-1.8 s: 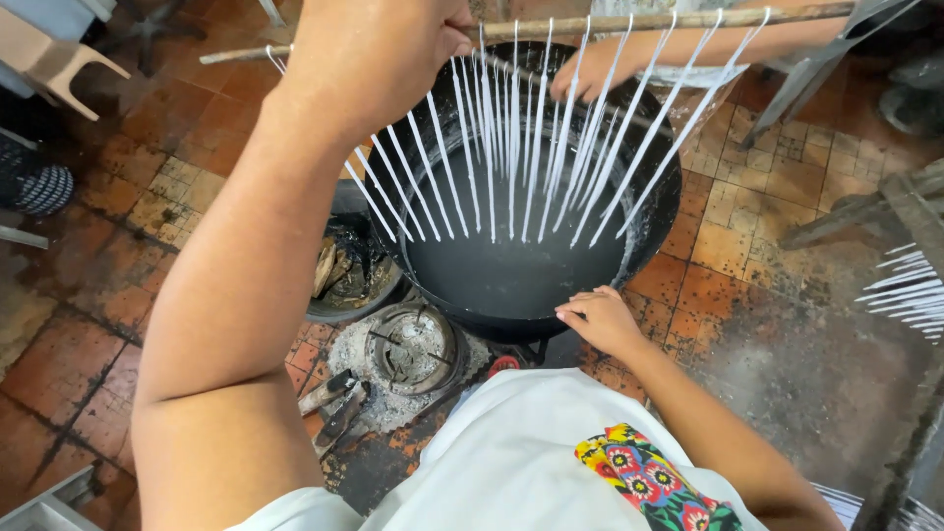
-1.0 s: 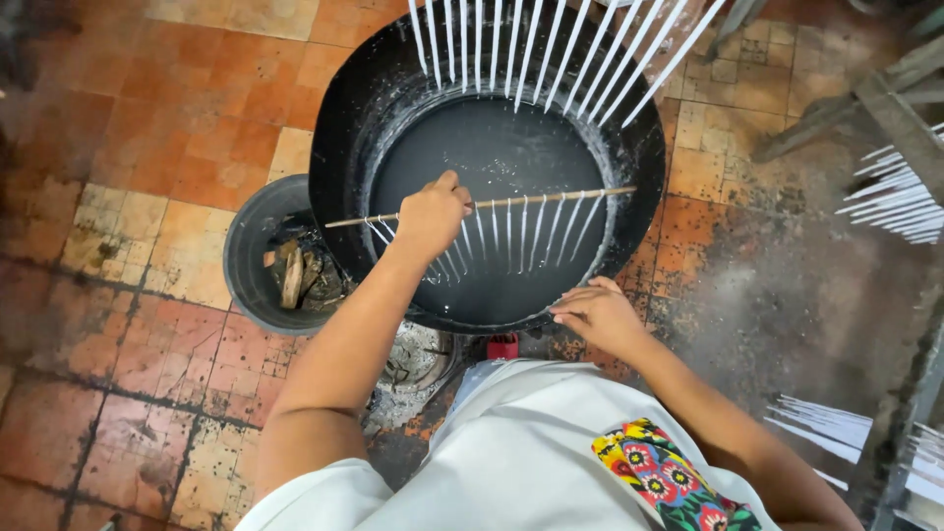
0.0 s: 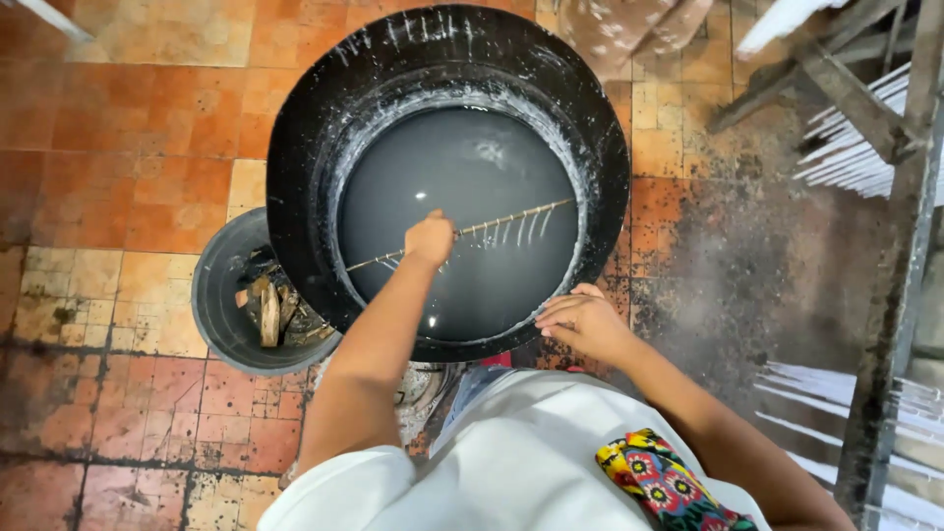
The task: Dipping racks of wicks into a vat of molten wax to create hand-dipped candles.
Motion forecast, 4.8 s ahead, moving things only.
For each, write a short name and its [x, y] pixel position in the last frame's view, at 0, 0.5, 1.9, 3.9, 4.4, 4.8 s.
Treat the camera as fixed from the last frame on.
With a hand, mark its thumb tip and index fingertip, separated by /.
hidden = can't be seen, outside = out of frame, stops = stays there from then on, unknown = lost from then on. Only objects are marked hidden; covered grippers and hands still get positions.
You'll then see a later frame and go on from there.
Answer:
wooden rod with white wicks: [475, 233] [470, 176] [494, 191] outside outside outside
left hand: [452, 236]/[452, 239] [428, 179]/[421, 174] [447, 170]/[431, 157] outside outside outside
right hand: [543, 330]/[541, 327] [568, 332]/[561, 324] [832, 482]/[824, 468] outside outside outside

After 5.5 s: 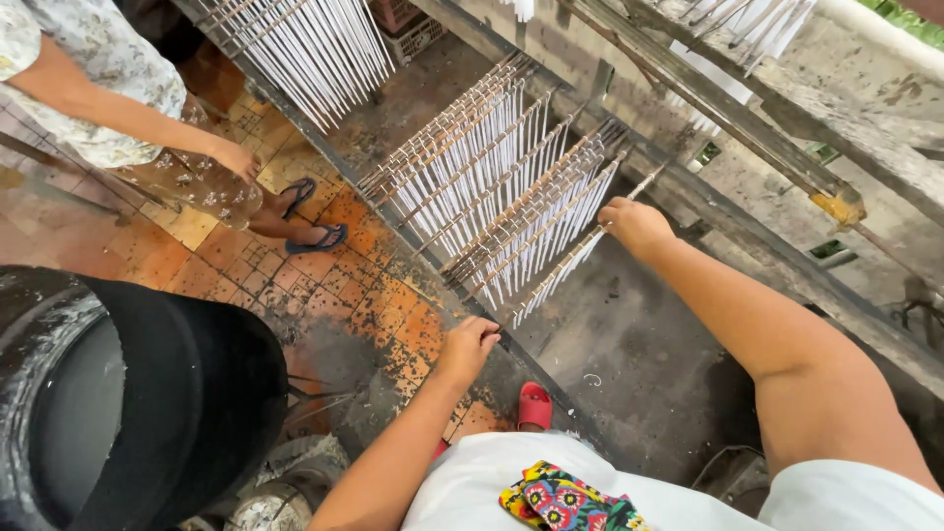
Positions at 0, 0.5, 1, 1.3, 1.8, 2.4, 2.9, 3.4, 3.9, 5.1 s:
wooden rod with white wicks: hidden hidden hidden hidden [433, 133] [435, 126] [401, 57] [188, 102] outside outside
left hand: [497, 336]/[496, 327] [494, 334]/[492, 327] [463, 338]/[450, 329] [380, 308]/[373, 311] [389, 198]/[391, 199] [393, 197]/[397, 195] [290, 95]/[285, 103] outside outside outside
right hand: [602, 226]/[608, 225] [599, 228]/[606, 225] [599, 232]/[597, 218] [570, 330]/[562, 330] [492, 398]/[488, 396] [494, 405]/[488, 401] [504, 385]/[493, 381] [513, 111]/[504, 116] [35, 123]/outside outside

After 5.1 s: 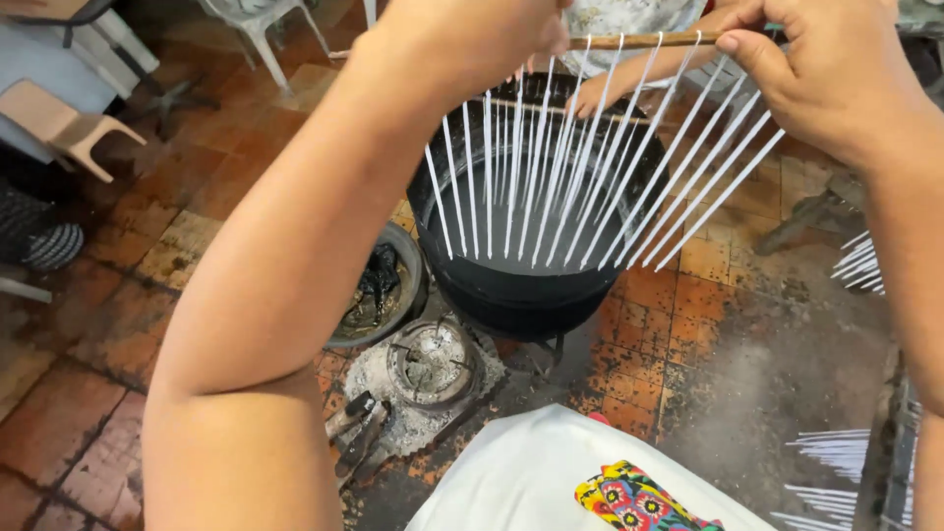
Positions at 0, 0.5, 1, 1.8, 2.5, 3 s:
wooden rod with white wicks: [568, 125] [604, 81] [628, 66] [546, 183] [535, 214] [532, 225]
left hand: [555, 51]/[540, 43] [544, 25]/[535, 22] [526, 34]/[533, 28] [503, 190]/[500, 190] [509, 224]/[508, 220] [504, 228]/[511, 233]
right hand: [724, 32]/[717, 30] outside unknown

